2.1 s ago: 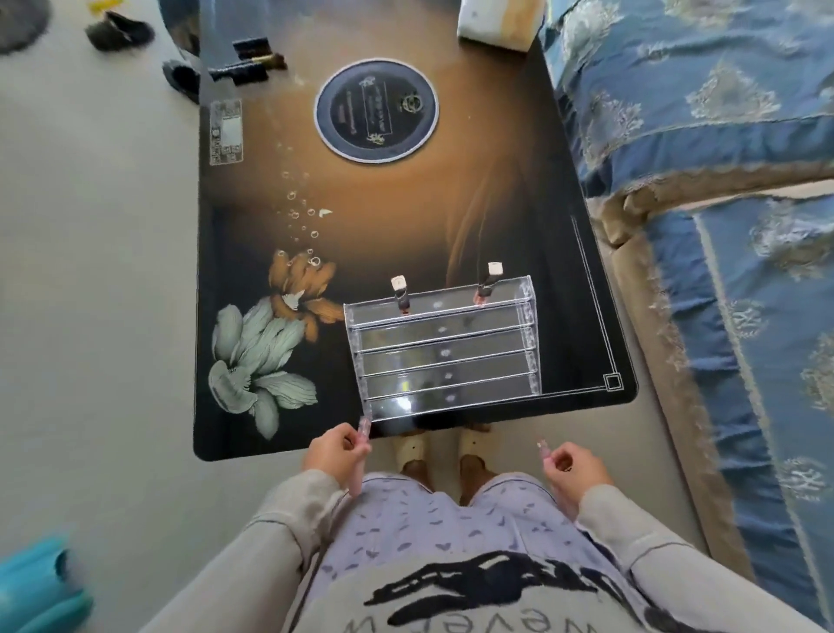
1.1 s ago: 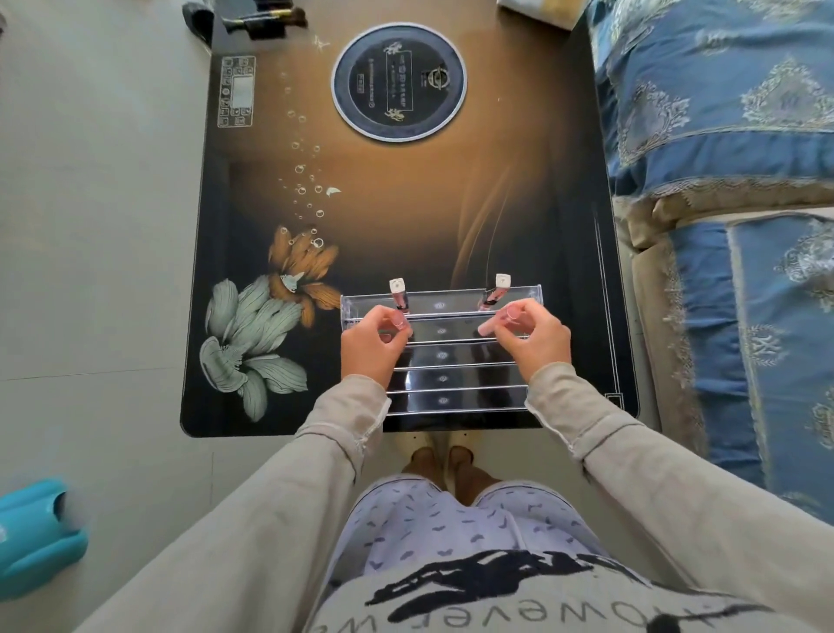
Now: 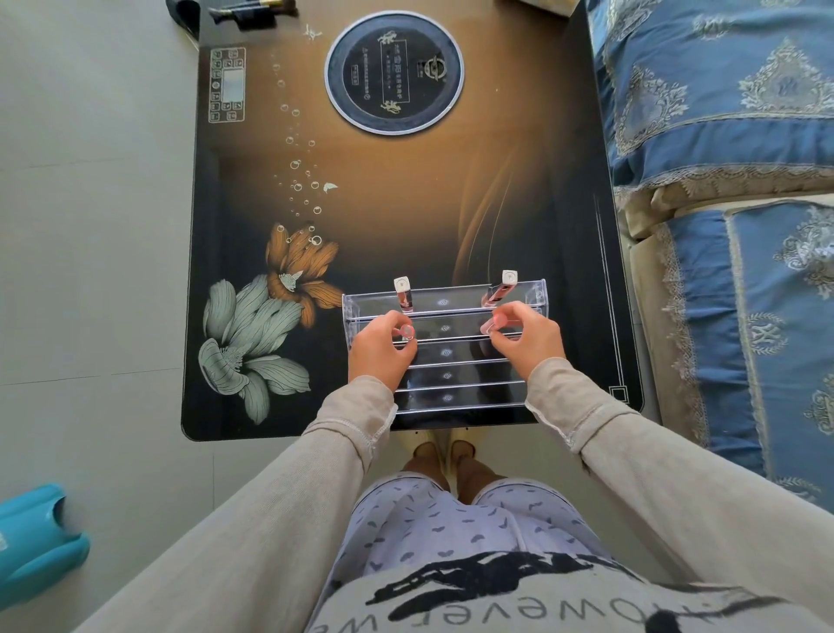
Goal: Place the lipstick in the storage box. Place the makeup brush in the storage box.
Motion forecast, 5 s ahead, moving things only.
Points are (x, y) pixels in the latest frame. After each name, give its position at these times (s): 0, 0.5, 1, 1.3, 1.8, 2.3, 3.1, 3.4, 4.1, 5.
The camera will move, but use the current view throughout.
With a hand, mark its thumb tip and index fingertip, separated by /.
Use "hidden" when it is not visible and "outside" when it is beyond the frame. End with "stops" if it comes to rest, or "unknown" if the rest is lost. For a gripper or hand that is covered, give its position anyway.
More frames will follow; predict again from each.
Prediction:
left hand: (415, 335)/(409, 326) (398, 353)/(393, 334) (316, 483)/(323, 486) (345, 557)/(353, 550) outside outside outside outside outside outside
right hand: (489, 328)/(491, 324) (510, 357)/(511, 337) (551, 478)/(544, 473) (542, 446)/(535, 451) (433, 490)/(426, 512) (333, 549)/(336, 546) (97, 500)/(106, 503) (62, 458)/(54, 467) (60, 376)/(69, 378) (75, 140)/(82, 147)

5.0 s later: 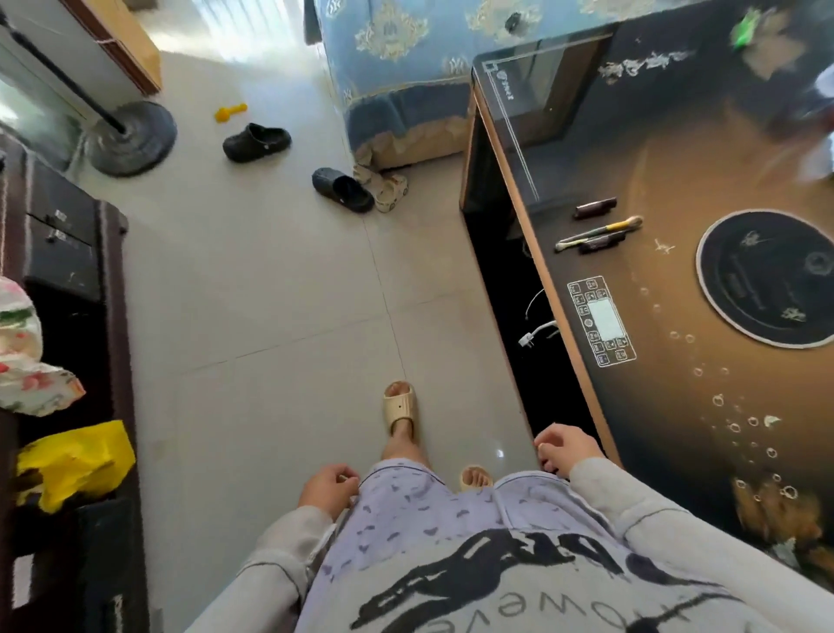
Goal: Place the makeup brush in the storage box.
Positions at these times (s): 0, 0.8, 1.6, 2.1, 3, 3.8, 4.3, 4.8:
black-capped lipstick: (594, 207) (594, 207) (594, 207) (601, 210) (495, 183) (551, 358) (569, 489) outside
black-capped lipstick: (602, 243) (602, 243) (602, 243) (603, 249) (544, 326) (414, 495) outside outside
left hand: (349, 489)/(359, 487) (390, 262)/(398, 259) (555, 189)/(558, 190) (598, 210)/(598, 200) (488, 181)/(492, 177) (547, 351)/(558, 353) (565, 481)/(577, 483) outside
right hand: (547, 449)/(536, 448) (549, 342)/(544, 334) (598, 259)/(600, 258) (608, 237)/(607, 254) (543, 314)/(544, 329) (415, 489)/(409, 496) outside outside

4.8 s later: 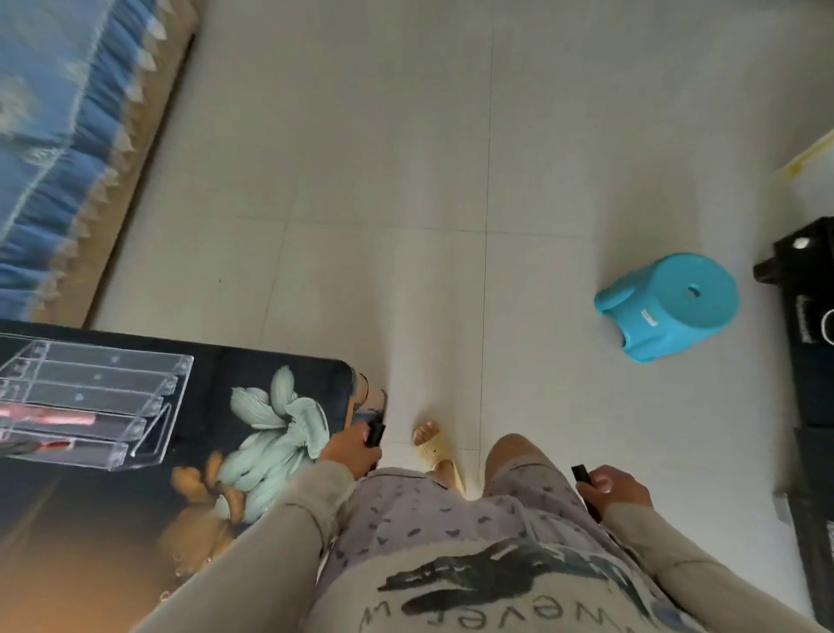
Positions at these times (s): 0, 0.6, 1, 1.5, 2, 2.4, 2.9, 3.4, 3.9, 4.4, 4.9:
black-capped lipstick: (374, 435) (346, 362) (366, 346) (244, 269) (193, 279) (240, 258) (205, 294) (185, 315) (59, 374) (64, 394) (70, 396)
black-capped lipstick: (585, 487) (506, 268) (443, 192) (350, 156) (225, 134) (124, 150) (69, 205) (20, 263) outside outside outside
left hand: (373, 447)/(365, 439) (348, 374)/(339, 370) (367, 347)/(364, 346) (255, 277)/(242, 268) (205, 278)/(198, 276) (243, 245)/(247, 255) (206, 285)/(209, 291) (182, 306)/(188, 313) (61, 360)/(58, 374) (61, 386)/(62, 401) (66, 387)/(70, 402)
right hand: (580, 483)/(588, 495) (500, 264)/(505, 266) (437, 191)/(441, 192) (347, 157)/(354, 157) (221, 139)/(225, 138) (120, 153)/(125, 154) (78, 203)/(70, 199) (26, 263)/(22, 261) outside outside outside

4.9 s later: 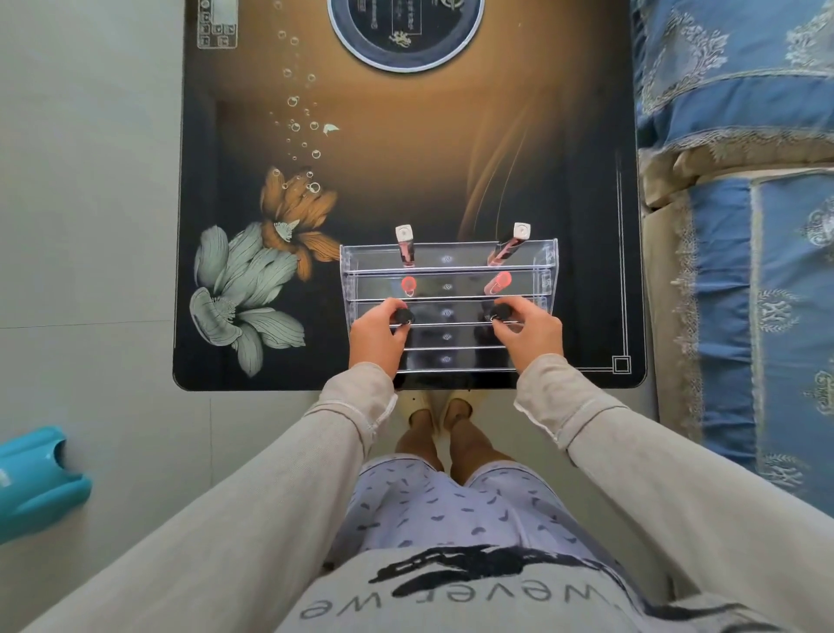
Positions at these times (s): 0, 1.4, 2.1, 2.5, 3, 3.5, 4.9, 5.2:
left hand: (407, 324)/(406, 309) (318, 470)/(323, 469) (417, 596)/(425, 602) outside outside outside outside outside
right hand: (492, 324)/(493, 305) (554, 448)/(549, 453) (549, 420)/(560, 433) (445, 426)/(457, 438) (365, 477)/(369, 490) (284, 496)/(288, 501) (56, 362)/(52, 368) (56, 263)/(57, 270)

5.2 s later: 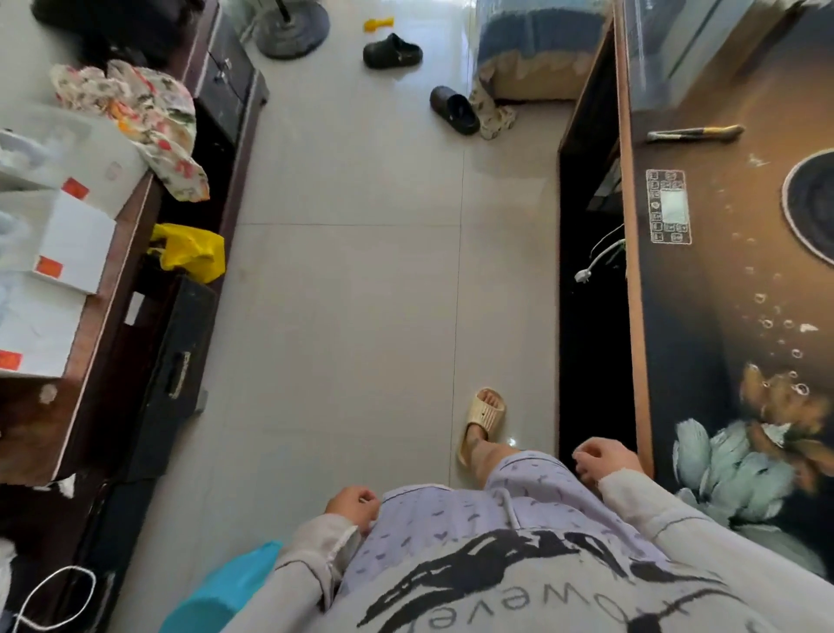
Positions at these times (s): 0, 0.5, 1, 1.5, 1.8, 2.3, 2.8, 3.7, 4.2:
makeup brush with gold ferrule: (701, 132) (701, 132) (701, 132) (701, 132) (701, 132) (701, 132) (710, 131) (579, 100) (647, 154)
thin dark makeup brush: (685, 137) (685, 137) (685, 137) (685, 137) (685, 137) (685, 137) (705, 148) (611, 199) (514, 251)
left hand: (371, 504)/(379, 508) (400, 348)/(409, 350) (446, 177)/(455, 178) (493, 142)/(499, 143) (566, 113)/(561, 127) (679, 112)/(672, 123) (696, 125)/(697, 127) (576, 93)/(571, 104) (650, 138)/(635, 149)
right hand: (579, 457)/(570, 462) (604, 327)/(594, 332) (596, 291)/(588, 284) (633, 228)/(626, 220) (666, 206)/(658, 200) (674, 143)/(674, 137) (690, 146)/(683, 162) (578, 213)/(595, 202) (479, 244)/(489, 234)

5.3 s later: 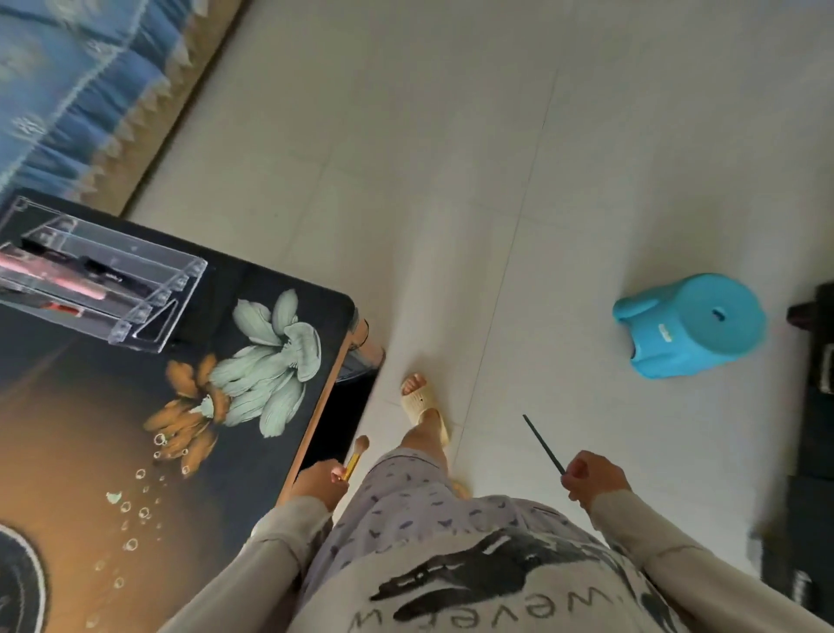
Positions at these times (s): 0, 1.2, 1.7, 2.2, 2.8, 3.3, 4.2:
makeup brush with gold ferrule: (351, 467) (392, 285) (287, 224) (233, 216) (264, 171) (196, 225) (214, 185)
thin dark makeup brush: (547, 449) (461, 128) (354, 95) (247, 73) (110, 81) (83, 135) hidden
left hand: (332, 477)/(341, 477) (396, 280)/(398, 287) (284, 226)/(296, 223) (234, 210)/(242, 212) (264, 160)/(260, 152) (194, 210)/(199, 214) (207, 168)/(210, 174)
right hand: (569, 484)/(571, 481) (489, 140)/(487, 126) (382, 96)/(380, 92) (270, 69)/(271, 67) (128, 69)/(113, 54) (100, 119)/(80, 107) (68, 237)/(83, 254)

